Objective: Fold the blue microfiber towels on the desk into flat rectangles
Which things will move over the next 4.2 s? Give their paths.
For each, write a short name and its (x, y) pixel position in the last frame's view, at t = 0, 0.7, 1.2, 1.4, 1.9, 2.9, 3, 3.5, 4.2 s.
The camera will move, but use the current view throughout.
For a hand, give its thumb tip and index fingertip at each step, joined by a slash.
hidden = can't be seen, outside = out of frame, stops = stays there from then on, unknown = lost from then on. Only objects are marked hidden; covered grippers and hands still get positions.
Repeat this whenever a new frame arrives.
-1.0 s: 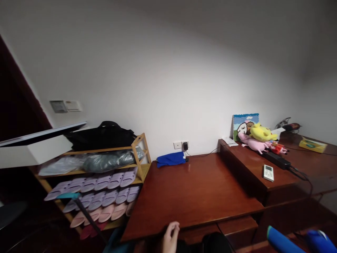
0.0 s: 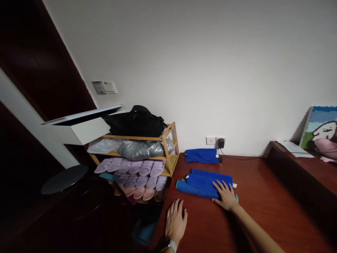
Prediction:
blue microfiber towel: (202, 155) (202, 155) (202, 155) (202, 155) (202, 155) (206, 146) (211, 145) (219, 174) (231, 162)
bunch of rolled blue towels: (207, 186) (200, 172) (199, 172) (198, 174) (198, 170) (189, 166) stops
right hand: (214, 200)/(213, 182) (203, 177)/(204, 168) (203, 182)/(201, 168) (193, 182)/(193, 169) (191, 171)/(193, 164) (208, 133)/(209, 134) (211, 125)/(212, 127) (218, 157)/(220, 159) (231, 140)/(238, 144)

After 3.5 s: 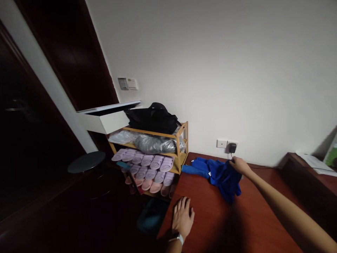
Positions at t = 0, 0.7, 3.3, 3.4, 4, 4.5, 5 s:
blue microfiber towel: (229, 177) (245, 167) hidden hidden (194, 221) (221, 232) outside
blue microfiber towel: hidden (224, 190) (211, 159) stops
right hand: (229, 161)/(231, 163) (248, 144)/(255, 149) (215, 167)/(210, 161) (215, 164)/(210, 159) (202, 210)/(200, 207) (236, 225)/(236, 224) outside

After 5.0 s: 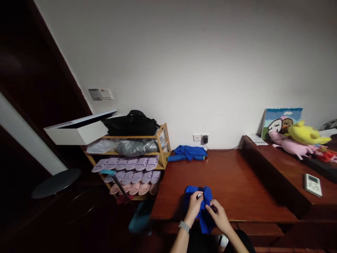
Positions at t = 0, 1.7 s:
blue microfiber towel: (202, 207) (229, 232)
left hand: (203, 193)/(205, 194) (158, 201)/(160, 200)

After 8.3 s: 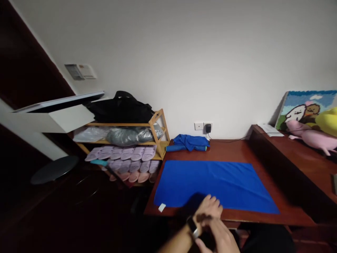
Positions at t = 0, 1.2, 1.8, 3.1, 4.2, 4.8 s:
left hand: (218, 214)/(219, 214) (210, 190)/(209, 190) (168, 182)/(168, 176) (173, 167)/(172, 162) stops
right hand: (195, 241)/(199, 227) (212, 210)/(210, 206) (224, 171)/(222, 166) (246, 168)/(245, 167) (246, 170)/(246, 163) (214, 165)/(214, 159)

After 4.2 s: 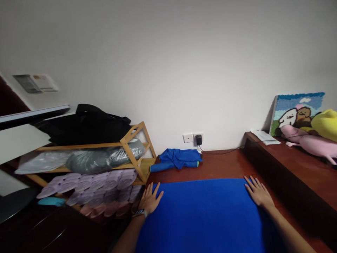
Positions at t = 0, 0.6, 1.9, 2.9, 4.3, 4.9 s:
blue microfiber towel: (204, 215) (204, 215) (204, 215) (200, 218) (169, 224) outside
left hand: (162, 192)/(158, 183) (161, 193)/(159, 184) (192, 198)/(192, 193) (254, 245)/(252, 235) outside/(133, 249) (125, 251)/(128, 243)
right hand: (247, 187)/(246, 178) (209, 186)/(208, 176) (253, 184)/(249, 178) (254, 183)/(252, 180) unknown

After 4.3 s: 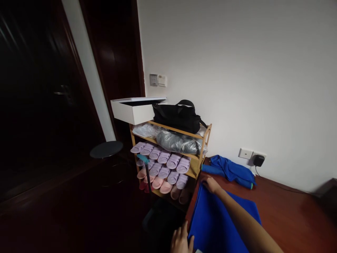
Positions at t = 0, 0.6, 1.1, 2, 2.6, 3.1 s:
blue microfiber towel: (221, 223) (249, 243) outside outside outside (269, 244)
left hand: (188, 235)/(189, 224) (209, 222)/(209, 217) (270, 219)/(257, 205) (283, 229)/(264, 212) (254, 190)/(250, 187) (249, 230)/(247, 215)

